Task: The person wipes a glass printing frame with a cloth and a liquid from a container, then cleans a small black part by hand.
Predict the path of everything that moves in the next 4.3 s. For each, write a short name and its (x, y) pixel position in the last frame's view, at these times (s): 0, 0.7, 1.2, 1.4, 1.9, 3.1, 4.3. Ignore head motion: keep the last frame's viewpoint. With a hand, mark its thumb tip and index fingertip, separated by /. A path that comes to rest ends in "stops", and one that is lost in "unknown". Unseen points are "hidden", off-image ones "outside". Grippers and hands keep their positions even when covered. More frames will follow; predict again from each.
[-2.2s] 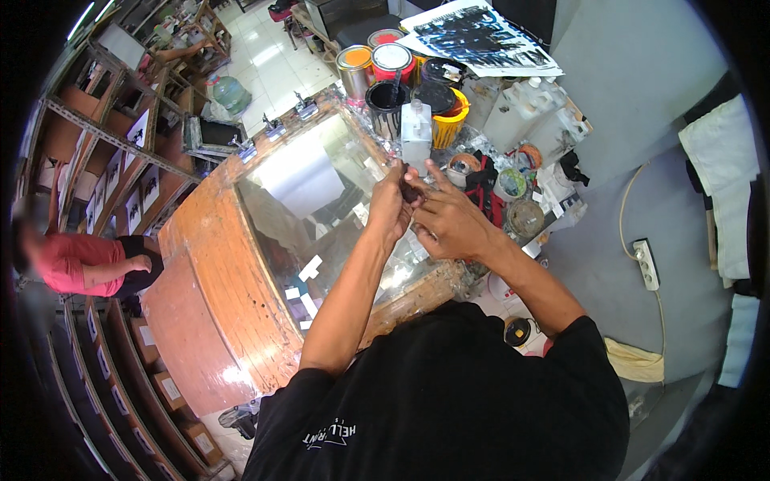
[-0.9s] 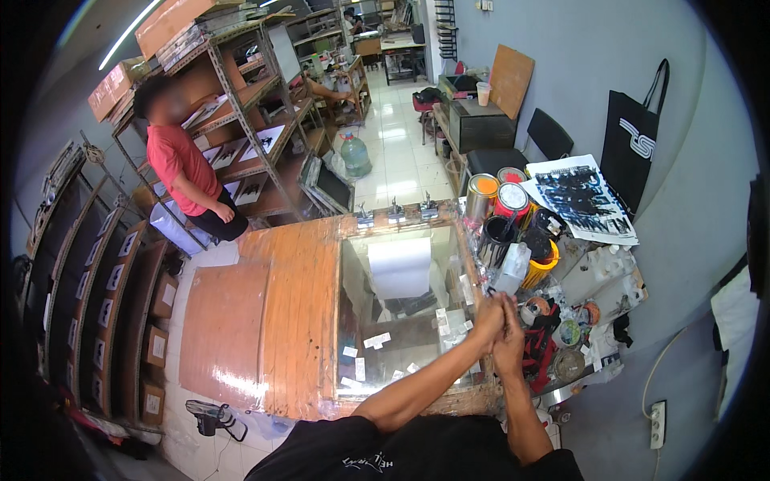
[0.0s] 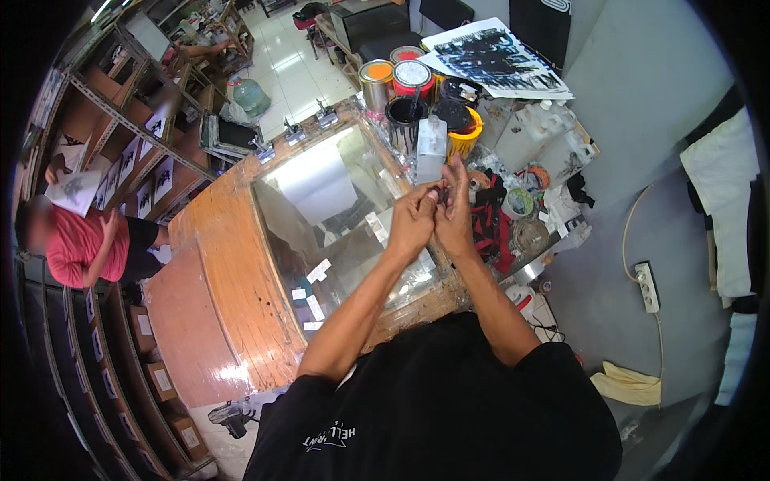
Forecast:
small dark maroon rag: (438, 194) (410, 202) (428, 221) (423, 219) (411, 213) (432, 211) (425, 221)
left hand: (435, 191)/(446, 192) (399, 186)/(414, 185) (429, 198)/(434, 215) (428, 200)/(429, 197) (411, 202)/(424, 200) (437, 203)/(442, 216) (427, 206)/(437, 214)
right hand: (430, 200)/(456, 159) (418, 227)/(419, 183) (433, 217)/(423, 209) (430, 235)/(418, 205) (447, 236)/(422, 210) (452, 228)/(435, 223) (455, 226)/(437, 216)

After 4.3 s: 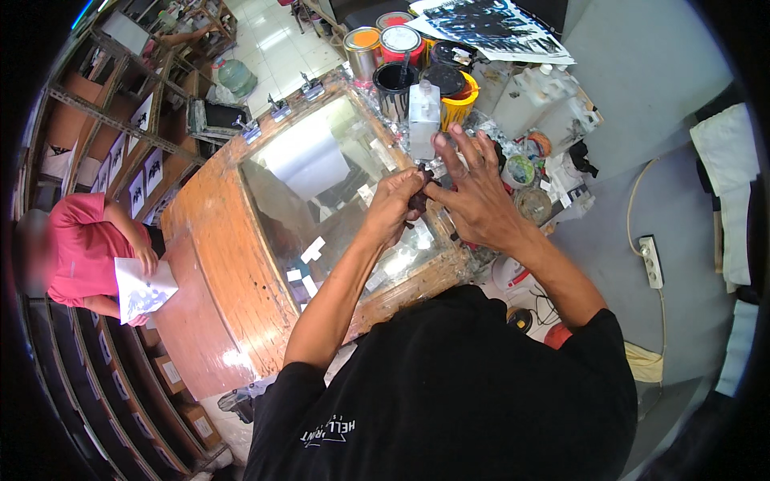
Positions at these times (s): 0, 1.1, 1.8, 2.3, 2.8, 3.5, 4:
small dark maroon rag: (420, 192) (415, 196) (392, 190) (426, 198) (446, 195) (420, 178) (387, 156)
left hand: (422, 176)/(433, 185) (420, 183)/(434, 197) (391, 177)/(411, 177) (421, 183)/(437, 191) (436, 189)/(442, 164) (416, 180)/(416, 165) (391, 159)/(392, 147)
right hand: (453, 197)/(433, 186) (445, 211)/(428, 190) (444, 217)/(422, 197) (448, 189)/(459, 169) (457, 197)/(460, 158) (502, 171)/(439, 146) (488, 160)/(416, 136)

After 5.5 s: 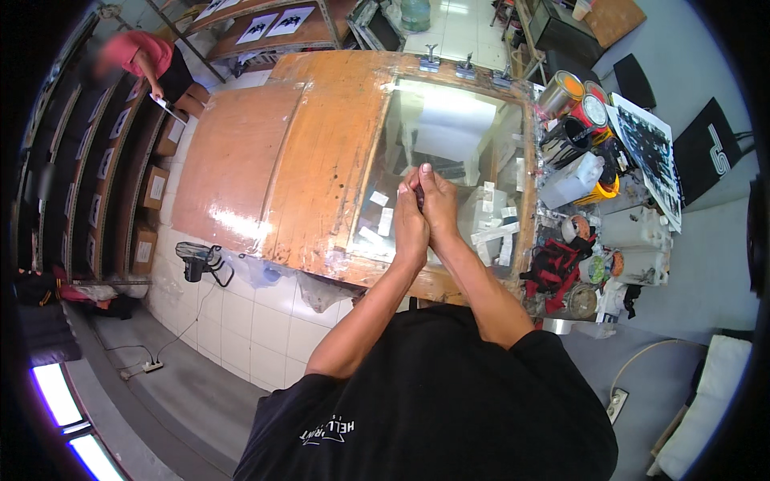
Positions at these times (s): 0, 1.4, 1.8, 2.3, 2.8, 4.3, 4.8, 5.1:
small dark maroon rag: (420, 196) (256, 210) (269, 224) (253, 216) (275, 237) (293, 207) (320, 212) (318, 191)
left hand: (401, 183)/(416, 171) (267, 215)/(272, 203) (274, 227)/(286, 221) (250, 215)/(264, 202) (260, 223)/(259, 203) (277, 209)/(293, 196) (318, 208)/(336, 202) (323, 194)/(340, 190)
right hand: (420, 167)/(412, 188) (317, 206)/(256, 214) (302, 207)/(272, 213) (257, 195)/(298, 182) (283, 183)/(259, 197) (293, 191)/(297, 188) (324, 208)/(317, 169) (339, 227)/(322, 190)

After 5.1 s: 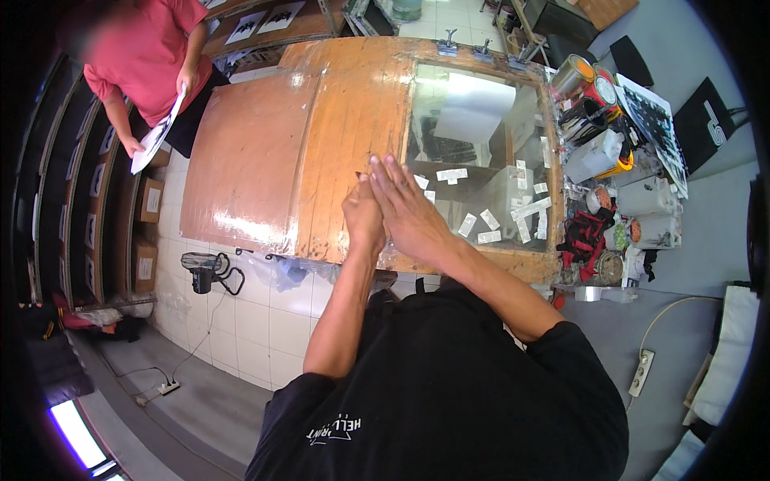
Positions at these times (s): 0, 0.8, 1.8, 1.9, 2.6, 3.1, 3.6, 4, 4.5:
small dark maroon rag: (361, 177) (370, 184) (425, 240) (421, 239) (399, 230) (362, 234) (371, 239) (375, 228) (371, 240)
left hand: (368, 179)/(383, 174) (376, 189)/(390, 196) (426, 217)/(429, 240) (424, 220)/(428, 233) (406, 232)/(408, 214) (363, 236)/(371, 218) (360, 232)/(382, 234) (376, 226)/(388, 231) (378, 232)/(381, 252)
right hand: (394, 211)/(375, 173) (441, 239)/(419, 197) (448, 250)/(430, 242) (447, 250)/(433, 239) (426, 250)/(396, 219) (398, 240)/(380, 231) (397, 246)/(388, 236) (394, 239)/(390, 235) (413, 252)/(384, 252)

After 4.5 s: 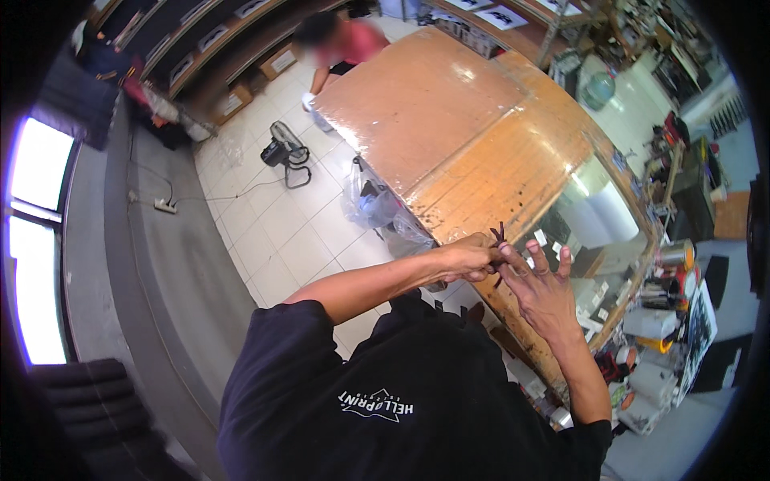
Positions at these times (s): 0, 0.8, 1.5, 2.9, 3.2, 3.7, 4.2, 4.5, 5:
small dark maroon rag: (498, 249) (466, 249) (512, 236) (413, 217) (464, 206) (484, 223) (519, 258) (531, 269) (529, 237)
left hand: (509, 248)/(497, 264) (471, 253)/(479, 255) (511, 255)/(514, 251) (394, 197)/(425, 207) (466, 212)/(471, 210) (488, 226)/(495, 221) (518, 241)/(529, 258) (537, 263)/(539, 275) (531, 245)/(538, 248)
right hand: (522, 283)/(506, 266) (475, 261)/(488, 265) (519, 253)/(541, 224) (445, 270)/(449, 229) (454, 273)/(458, 238) (474, 289)/(489, 269) (540, 261)/(576, 243) (544, 269)/(577, 250) (522, 281)/(522, 280)

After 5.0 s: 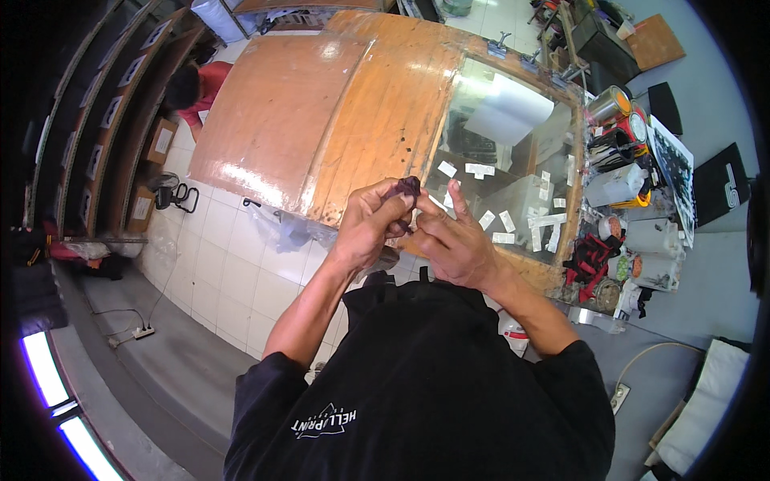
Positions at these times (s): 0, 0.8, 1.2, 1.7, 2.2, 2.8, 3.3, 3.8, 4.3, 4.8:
small dark maroon rag: (407, 191) (413, 185) (400, 180) (408, 174) (392, 158) (372, 137) (425, 185) (393, 133) (342, 143) (334, 155)
left hand: (412, 198)/(424, 195) (401, 177)/(410, 169) (386, 144)/(406, 160) (387, 140)/(417, 141) (363, 129)/(394, 121) (371, 135)/(389, 133) (420, 164)/(414, 139) (396, 144)/(401, 117) (352, 139)/(365, 132) (344, 144)/(365, 137)
right hand: (428, 236)/(425, 236) (415, 224)/(408, 204) (402, 223)/(397, 211) (402, 166)/(396, 161) (392, 154)/(385, 155) (478, 131)/(401, 103) (488, 114)/(411, 82) (475, 133)/(391, 115) (475, 137)/(374, 112) (367, 191)/(352, 146)

